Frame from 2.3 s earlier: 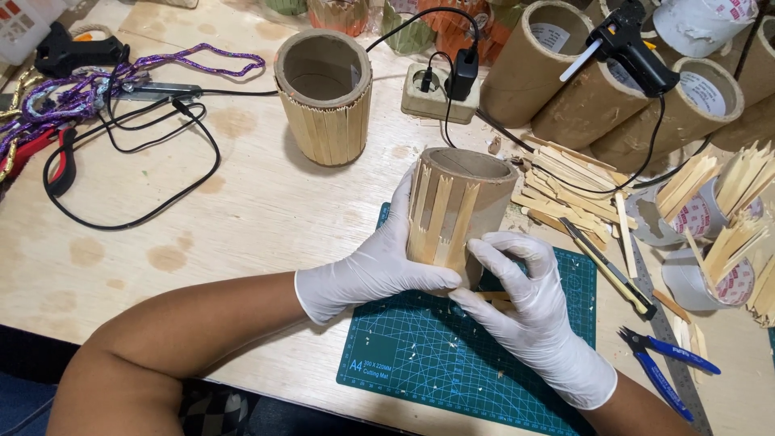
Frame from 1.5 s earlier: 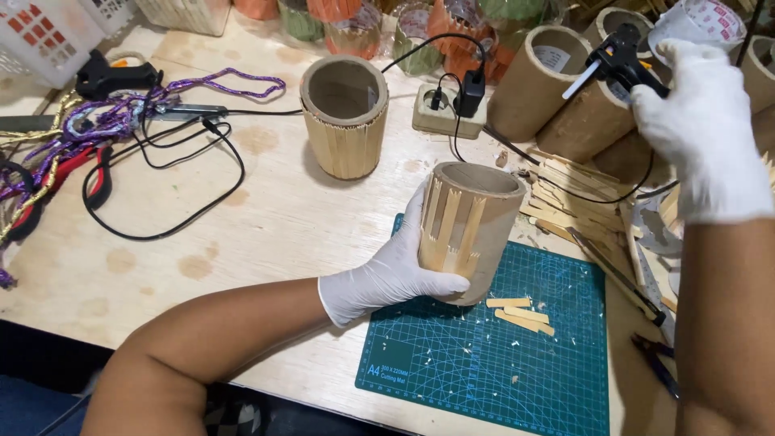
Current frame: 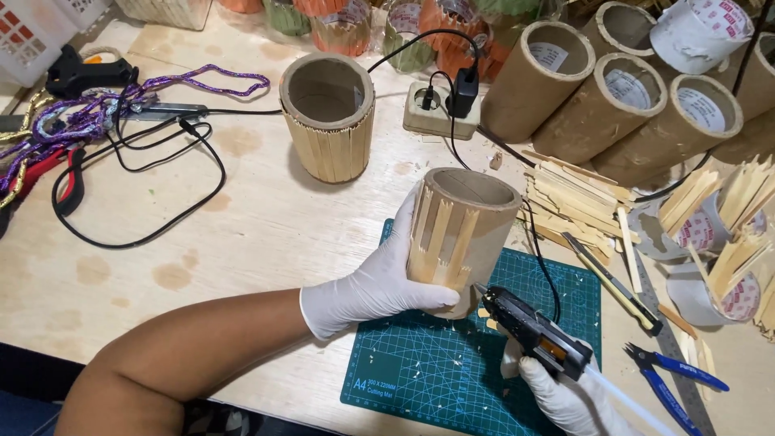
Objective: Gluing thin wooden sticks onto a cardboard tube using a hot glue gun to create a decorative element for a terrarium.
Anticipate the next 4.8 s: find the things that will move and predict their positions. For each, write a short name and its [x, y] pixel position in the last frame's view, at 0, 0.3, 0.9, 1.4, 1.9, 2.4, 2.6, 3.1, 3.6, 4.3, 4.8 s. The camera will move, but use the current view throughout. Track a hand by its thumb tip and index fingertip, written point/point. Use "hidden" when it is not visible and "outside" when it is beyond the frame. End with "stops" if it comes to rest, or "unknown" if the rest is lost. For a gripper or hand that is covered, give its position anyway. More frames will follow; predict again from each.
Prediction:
black hot glue gun with glue stick: [533, 331] [539, 332] [531, 333] [531, 332] [530, 331] [532, 332] [532, 332] [533, 332] [532, 332] [558, 291] [630, 61]
right hand: [518, 356]/[504, 328] [522, 357]/[507, 346] [515, 358]/[502, 335] [516, 358]/[503, 331] [516, 359]/[502, 332] [519, 358]/[504, 333] [519, 358]/[504, 334] [519, 359]/[505, 336] [515, 356]/[503, 337] [593, 318]/[569, 276] [643, 75]/[668, 45]

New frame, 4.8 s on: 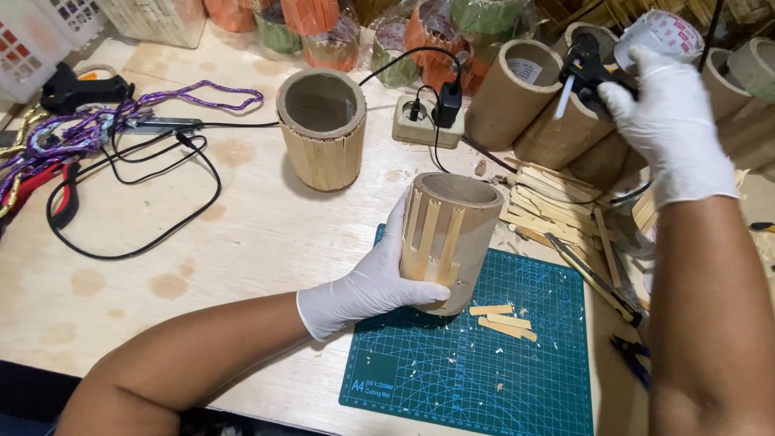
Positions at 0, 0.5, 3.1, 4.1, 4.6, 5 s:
left hand: [449, 293]/[421, 185] [453, 290]/[419, 185] [448, 290]/[417, 186] [447, 282]/[420, 188] stops
right hand: [608, 84]/[628, 57] [753, 226]/[749, 210] unknown

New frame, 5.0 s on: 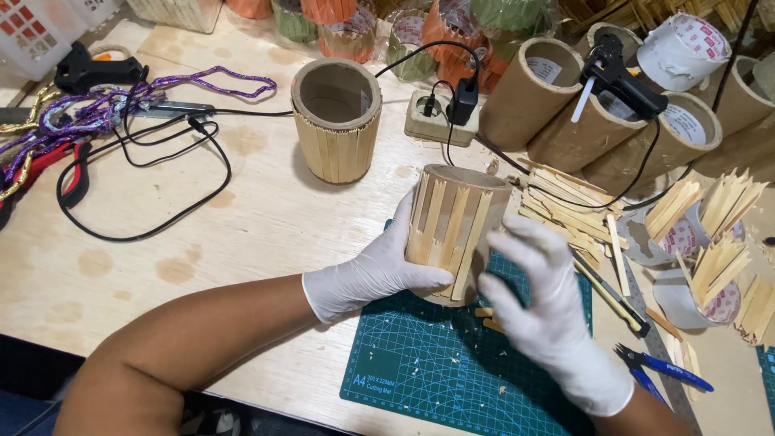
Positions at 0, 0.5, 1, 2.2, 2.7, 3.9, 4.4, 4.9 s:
black hot glue gun with glue stick: [618, 78] [618, 78] [618, 78] [618, 78] [618, 78] [674, 198] [548, 321] [529, 325]
left hand: [452, 276]/[430, 184] [454, 277]/[430, 185] [453, 279]/[431, 184] [460, 278]/[436, 179] [457, 280]/[429, 183] [454, 287]/[441, 198] stops
right hand: [486, 276]/[496, 235] [460, 295]/[477, 248] [459, 295]/[479, 245] [454, 297]/[482, 245] [448, 298]/[474, 245] [656, 238]/[666, 164] [518, 339]/[518, 297] [499, 345]/[506, 315]

